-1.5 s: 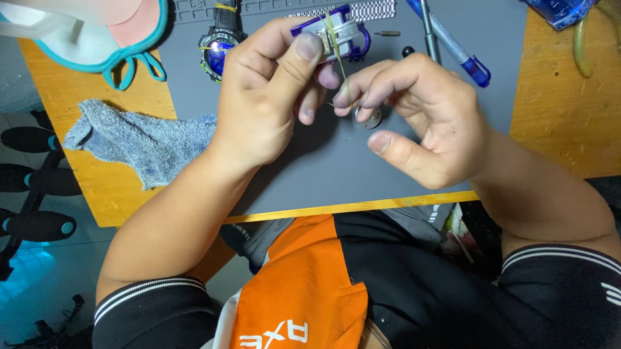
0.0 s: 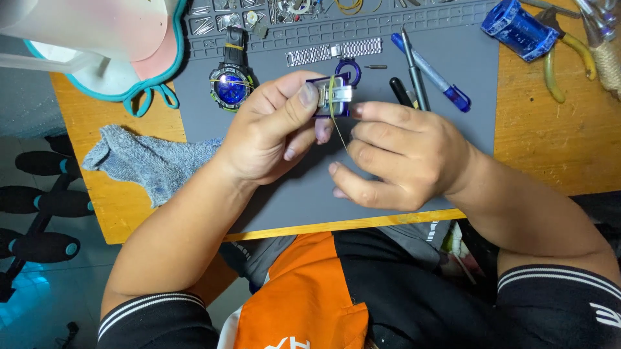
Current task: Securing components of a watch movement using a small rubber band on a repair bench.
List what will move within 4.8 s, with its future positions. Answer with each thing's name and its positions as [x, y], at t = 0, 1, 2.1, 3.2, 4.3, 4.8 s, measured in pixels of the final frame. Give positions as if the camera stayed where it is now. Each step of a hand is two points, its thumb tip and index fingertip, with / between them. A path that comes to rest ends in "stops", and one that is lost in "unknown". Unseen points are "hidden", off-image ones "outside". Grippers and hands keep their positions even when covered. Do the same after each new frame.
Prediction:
purple watch case with metal movement: [330, 97] [335, 126] [342, 92] [354, 100] [340, 115] [347, 197]
yellow rubber band: [334, 112] [340, 127] [363, 102] [374, 99] [347, 118] [348, 199]
left hand: [311, 90]/[336, 94] [314, 119]/[342, 121] [333, 98]/[344, 82] [345, 113]/[347, 93] [339, 127]/[345, 105] [333, 204]/[333, 205]
right hand: [333, 188]/[337, 170] [462, 82]/[406, 61] [539, 133]/outside [554, 121]/[450, 3] [370, 130]/[354, 67] [373, 272]/[321, 185]

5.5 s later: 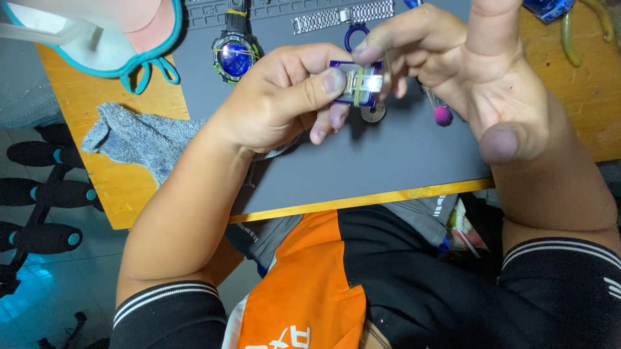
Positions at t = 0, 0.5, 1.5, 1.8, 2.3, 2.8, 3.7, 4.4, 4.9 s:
purple watch case with metal movement: [357, 84] [360, 67] [344, 39] [343, 37] [349, 38] [378, 65] [370, 68] [369, 69] [375, 73]
yellow rubber band: [360, 84] [368, 64] [348, 38] [347, 36] [352, 36] [371, 66] [369, 71] [368, 72] [377, 73]
left hand: [342, 80]/[363, 87] [352, 65]/[372, 67] [325, 45]/[347, 31] [326, 44]/[345, 30] [330, 42]/[352, 38] [359, 84]/[387, 51] [346, 69]/[377, 98] [352, 72]/[376, 95] [356, 79]/[400, 68]
right hand: [502, 148]/outside [376, 108]/outside [367, 112]/[361, 80] [368, 97]/[369, 65] [394, 74]/[430, 16] [377, 83]/[408, 65] [378, 70]/[393, 62] [376, 69]/[386, 60] [358, 85]/[413, 38]

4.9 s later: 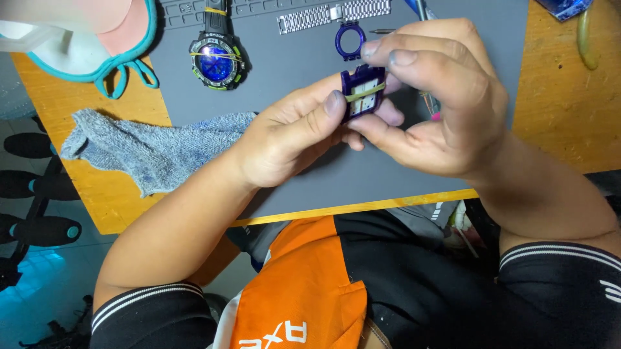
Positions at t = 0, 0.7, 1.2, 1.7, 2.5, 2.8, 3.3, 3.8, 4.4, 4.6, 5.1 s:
purple watch case with metal movement: [362, 93] [359, 82] [358, 75] [358, 77] [357, 76] [356, 77] [361, 72] [364, 80] [335, 95] [342, 105] [349, 97]
yellow rubber band: [364, 93] [367, 76] [364, 73] [364, 75] [365, 74] [364, 75] [371, 69] [373, 77] [338, 101] [342, 113] [350, 106]
left hand: [340, 102]/[392, 83] [368, 114]/[346, 39] [340, 97]/[346, 47] [341, 93]/[348, 49] [341, 92]/[344, 47] [344, 102]/[346, 47] [355, 105]/[340, 44] [353, 109]/[345, 53] [301, 87]/[355, 44] [318, 91]/[368, 66] [299, 63]/[372, 69]
right hand: [344, 105]/[401, 63] [377, 75]/[382, 34] [389, 60]/[385, 48] [384, 66]/[390, 67] [382, 66]/[390, 67] [384, 64]/[388, 69] [392, 57]/[392, 58] [392, 68]/[399, 67] [403, 96]/[427, 38] [340, 160]/[404, 60] [347, 115]/[426, 34]

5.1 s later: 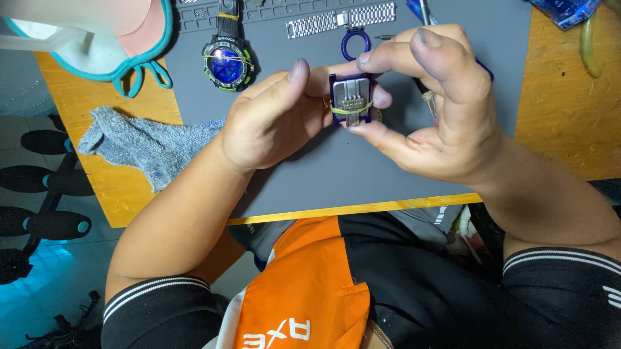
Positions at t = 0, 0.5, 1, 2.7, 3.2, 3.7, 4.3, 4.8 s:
purple watch case with metal movement: [351, 100] [356, 93] [355, 89] [347, 73] [345, 70] [340, 60] [343, 69] [349, 91]
yellow rubber band: [351, 109] [356, 103] [355, 100] [342, 82] [341, 81] [330, 70] [336, 76] [344, 82]
thin yellow rubber band: hidden hidden hidden hidden hidden hidden [432, 3] [369, 93]
left hand: [304, 67]/[373, 74] [341, 115]/[382, 74] [339, 113]/[384, 82] [345, 92]/[360, 55] [345, 90]/[353, 55] [339, 79]/[354, 37] [338, 88]/[345, 52] [349, 100]/[363, 79]
right hand: [349, 117]/[421, 42] [348, 109]/[433, 36] [350, 107]/[422, 35] unknown

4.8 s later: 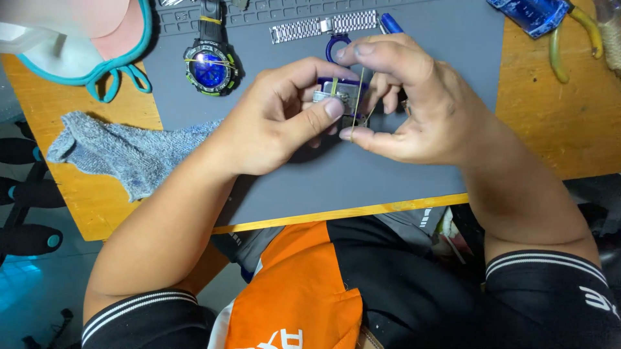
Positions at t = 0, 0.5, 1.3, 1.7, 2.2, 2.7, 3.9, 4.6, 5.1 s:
purple watch case with metal movement: [339, 97] [350, 106] [352, 102] [360, 104] [360, 105] [353, 99] [357, 113] [341, 77] [340, 84]
yellow rubber band: [334, 88] [348, 99] [346, 92] [352, 96] [353, 97] [347, 90] [349, 106] [331, 75] [334, 89]
thin yellow rubber band: [358, 99] [358, 96] [361, 94] [359, 88] [360, 88] [358, 86] [359, 99] [346, 79] [350, 92]
left hand: [339, 107]/[352, 86] [347, 116]/[365, 88] [343, 108]/[357, 99] [346, 109]/[364, 102] [350, 111]/[365, 104] [345, 105]/[361, 96] [346, 121]/[368, 104] [328, 92]/[341, 59] [354, 117]/[329, 104]
right hand: [347, 133]/[365, 53] [348, 125]/[358, 63] [348, 123]/[370, 50] [347, 124]/[363, 44] [349, 118]/[363, 43] [348, 121]/[366, 40] [344, 126]/[375, 60] [352, 100]/[363, 103] [363, 83]/[365, 106]

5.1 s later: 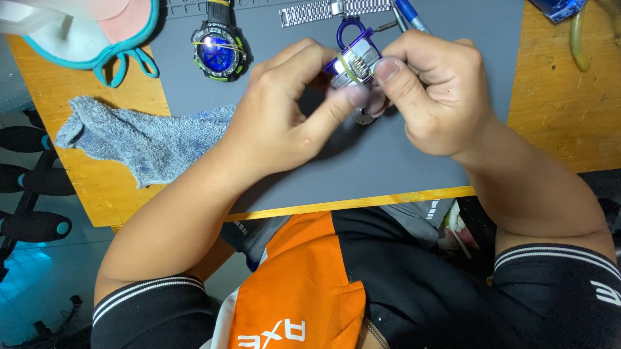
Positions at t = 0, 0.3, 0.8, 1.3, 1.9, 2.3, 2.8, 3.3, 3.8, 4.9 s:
purple watch case with metal movement: [353, 63] [351, 62] [344, 49] [342, 46] [352, 71] [360, 107] [381, 148] [366, 114] [360, 100] [367, 122]
yellow rubber band: [347, 68] [347, 66] [337, 58] [331, 55] [339, 78] [348, 110] [373, 146] [359, 113] [358, 98] [362, 121]
thin yellow rubber band: [363, 72] [359, 73] [349, 65] [357, 79] [353, 87] [360, 112] [386, 121] [367, 97] [359, 80] [353, 84]
left hand: [367, 98]/[341, 84] [363, 91]/[346, 61] [357, 81]/[337, 56] [353, 81]/[337, 45] [351, 104]/[354, 73] [357, 147]/[362, 102] [373, 172]/[373, 128] [365, 137]/[350, 103] [366, 128]/[346, 89] [334, 58]/[337, 60]
right hand: [377, 61]/[378, 87] [376, 62]/[374, 85] [369, 76]/[367, 81] [377, 103]/[376, 109] [370, 89]/[379, 97] [384, 73]/[389, 92] [389, 85]/[404, 117] [390, 108]/[379, 99] [377, 92]/[376, 83] [384, 112]/[387, 103]

